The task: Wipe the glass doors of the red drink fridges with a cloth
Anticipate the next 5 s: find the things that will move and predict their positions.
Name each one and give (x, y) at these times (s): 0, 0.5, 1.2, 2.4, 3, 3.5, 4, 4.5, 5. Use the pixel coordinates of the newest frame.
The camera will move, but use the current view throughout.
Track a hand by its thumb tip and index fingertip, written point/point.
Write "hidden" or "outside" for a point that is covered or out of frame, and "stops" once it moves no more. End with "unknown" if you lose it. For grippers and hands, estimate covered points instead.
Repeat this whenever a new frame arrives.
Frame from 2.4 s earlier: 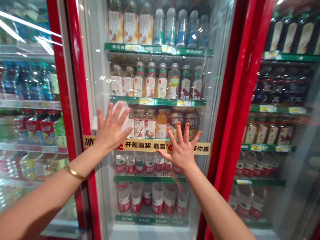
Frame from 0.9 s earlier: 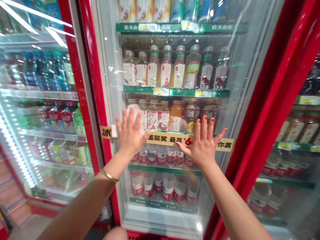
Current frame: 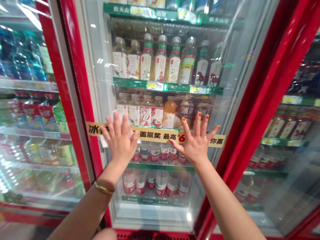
white wiping cloth: (115, 130) (123, 119) (149, 142) (150, 120) (147, 141) (132, 144) (116, 131) (117, 118) (112, 99)
left hand: (139, 138)/(129, 121) (145, 132)/(137, 112) (164, 147)/(171, 133) (164, 139)/(169, 120) (160, 153)/(161, 133) (148, 153)/(143, 133) (137, 135)/(130, 112) (140, 130)/(136, 105) (142, 116)/(139, 90)
right hand: (169, 139)/(182, 117) (171, 137)/(181, 117) (177, 146)/(184, 131) (176, 148)/(195, 134) (179, 149)/(196, 135) (174, 139)/(183, 120) (162, 127)/(166, 106) (162, 126)/(165, 105) (176, 127)/(182, 105)

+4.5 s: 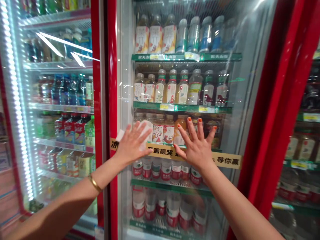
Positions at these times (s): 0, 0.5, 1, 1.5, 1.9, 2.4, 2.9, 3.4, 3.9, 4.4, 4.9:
white wiping cloth: (137, 135) (135, 119) (149, 111) (155, 108) (160, 107) (173, 103) (198, 109) (214, 119) (177, 129) (157, 129) (143, 152)
left hand: (155, 146)/(153, 124) (157, 133)/(156, 113) (170, 130)/(172, 109) (173, 128)/(176, 106) (174, 128)/(182, 111) (184, 125)/(195, 108) (202, 131)/(217, 120) (218, 139)/(232, 132) (186, 144)/(194, 126) (166, 139)/(168, 122) (155, 157)/(151, 141)
right hand: (175, 143)/(178, 124) (188, 145)/(194, 125) (189, 143)/(203, 121) (189, 144)/(205, 121) (189, 143)/(205, 121) (196, 143)/(220, 124) (195, 148)/(223, 130) (207, 148)/(235, 134) (197, 145)/(207, 127) (198, 145)/(208, 128) (175, 156)/(173, 140)

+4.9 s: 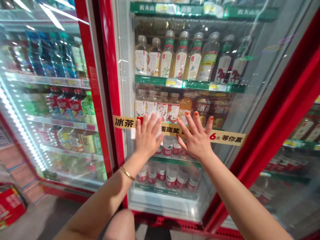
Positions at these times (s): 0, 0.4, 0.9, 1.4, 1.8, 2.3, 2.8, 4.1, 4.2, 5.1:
white wiping cloth: (147, 130) (134, 134) (137, 134) (139, 132) (139, 132) (137, 138) (143, 137) (151, 161) (144, 144) (169, 158)
left hand: (159, 135)/(156, 119) (150, 140)/(141, 126) (149, 140)/(140, 127) (151, 138)/(141, 125) (148, 140)/(138, 128) (149, 144)/(141, 131) (158, 145)/(152, 132) (162, 163)/(162, 153) (160, 151)/(156, 138) (179, 163)/(189, 154)
right hand: (179, 134)/(180, 118) (177, 135)/(178, 122) (177, 135)/(179, 121) (174, 136)/(177, 120) (173, 138)/(177, 120) (173, 137)/(177, 120) (174, 136)/(178, 120) (181, 144)/(183, 130) (187, 151)/(191, 140) (198, 172)/(208, 165)

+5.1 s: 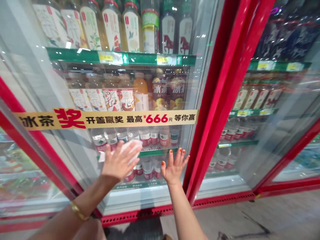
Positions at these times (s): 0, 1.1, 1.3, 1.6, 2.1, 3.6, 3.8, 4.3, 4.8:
white wiping cloth: (122, 153) (50, 130) (99, 123) outside (1, 92) hidden hidden hidden hidden
left hand: (139, 155)/(144, 144) (86, 133)/(52, 118) (115, 127)/(98, 102) (55, 77)/outside (56, 92)/(33, 61) unknown
right hand: (165, 159)/(171, 150) (162, 146)/(165, 131) (151, 108)/(147, 81) (149, 103)/(146, 75) (146, 104)/(144, 77) unknown

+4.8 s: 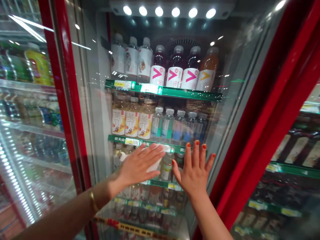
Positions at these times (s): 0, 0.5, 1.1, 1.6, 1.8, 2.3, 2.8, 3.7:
white wiping cloth: (145, 159) (161, 155) (167, 129) (118, 165) (107, 146) hidden hidden (104, 152)
left hand: (160, 162)/(164, 142) (170, 164)/(184, 153) (177, 146)/(190, 133) (129, 170)/(129, 158) (123, 151)/(106, 136) unknown
right hand: (172, 158)/(188, 144) (179, 165)/(196, 153) (191, 185)/(211, 170) (179, 163)/(184, 151) (169, 166)/(177, 153) (168, 168)/(174, 156) (167, 168)/(174, 156) (164, 170)/(172, 157)

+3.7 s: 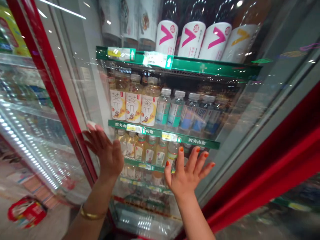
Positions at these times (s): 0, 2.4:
white wiping cloth: (100, 138) (88, 135)
left hand: (123, 144)/(105, 130) (115, 140)/(88, 128)

